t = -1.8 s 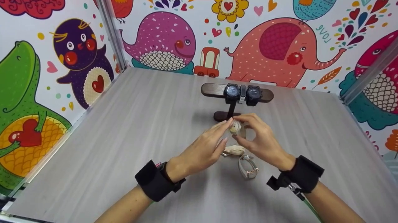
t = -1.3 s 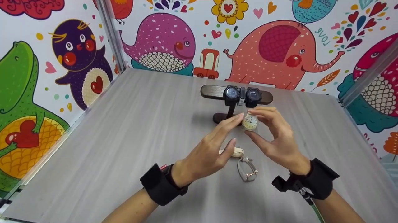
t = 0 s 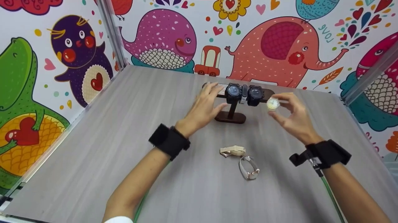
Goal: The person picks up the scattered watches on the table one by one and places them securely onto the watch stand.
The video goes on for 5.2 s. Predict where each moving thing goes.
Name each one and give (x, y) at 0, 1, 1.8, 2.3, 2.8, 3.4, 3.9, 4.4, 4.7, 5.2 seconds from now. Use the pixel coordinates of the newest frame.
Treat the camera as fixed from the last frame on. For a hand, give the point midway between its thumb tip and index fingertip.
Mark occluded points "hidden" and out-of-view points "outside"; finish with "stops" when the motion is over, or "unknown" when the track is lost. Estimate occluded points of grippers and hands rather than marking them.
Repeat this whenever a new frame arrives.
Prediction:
pale yellow watch with cream dial: (273, 104) (275, 93) (273, 95) (269, 95) stops
left hand: (225, 99) (213, 91) (213, 91) (213, 92) (213, 92) (217, 99) (228, 117) (228, 138) (227, 150) (224, 156)
right hand: (271, 109) (273, 98) (269, 99) (264, 97) (262, 97) (266, 106) (254, 124) (240, 140) (232, 148) (230, 154)

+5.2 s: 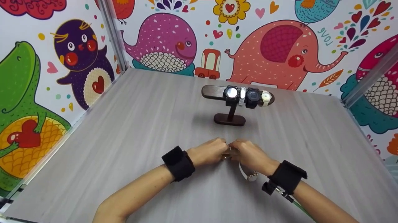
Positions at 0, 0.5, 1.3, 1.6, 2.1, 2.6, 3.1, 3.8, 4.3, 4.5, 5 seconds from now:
cream-strap watch with white dial: (229, 152) (230, 152) (230, 152) (229, 144) (232, 127) (245, 131) (246, 135) (241, 131) (218, 110) (210, 100) (199, 88)
left hand: (224, 159) (223, 157) (223, 159) (225, 145) (232, 132) (247, 136) (248, 139) (243, 135) (220, 113) (213, 104) (202, 92)
right hand: (230, 157) (230, 157) (231, 152) (232, 142) (242, 121) (251, 120) (245, 126) (246, 124) (260, 112) (265, 103) (268, 98)

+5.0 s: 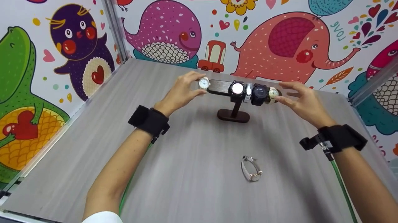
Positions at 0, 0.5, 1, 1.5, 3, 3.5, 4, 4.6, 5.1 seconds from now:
cream-strap watch with white dial: (204, 83) (209, 83) (210, 84) (212, 83) (224, 86) stops
left hand: (206, 87) (211, 86) (212, 88) (215, 88) (226, 90) (228, 90) (239, 108) (252, 151) (252, 170)
right hand: (276, 95) (268, 100) (268, 100) (269, 100) (270, 98) (274, 96) (270, 115) (263, 150) (254, 167)

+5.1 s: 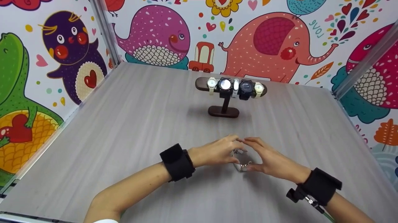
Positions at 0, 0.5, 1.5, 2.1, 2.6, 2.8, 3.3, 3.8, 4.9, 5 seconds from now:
rose-gold watch with white strap: (242, 161) (244, 160) (246, 130) (238, 108) (242, 116) (244, 119) (247, 118) (242, 119) (216, 103) (211, 100)
left hand: (242, 160) (242, 170) (241, 140) (235, 122) (243, 131) (243, 133) (241, 129) (246, 121) (219, 105) (214, 102)
right hand: (244, 157) (239, 161) (246, 135) (252, 114) (242, 118) (243, 119) (245, 119) (240, 119) (246, 108) (250, 107)

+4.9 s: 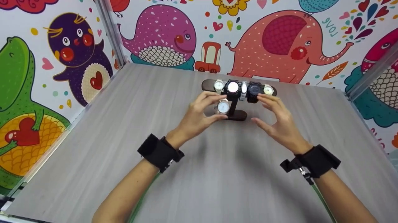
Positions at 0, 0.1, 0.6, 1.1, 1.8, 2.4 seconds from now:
rose-gold watch with white strap: (223, 107) (218, 104) (204, 89) (201, 84) (204, 84) (205, 84)
left hand: (226, 109) (221, 107) (207, 92) (203, 87) (206, 88) (207, 87)
right hand: (255, 112) (259, 111) (268, 101) (267, 100) stops

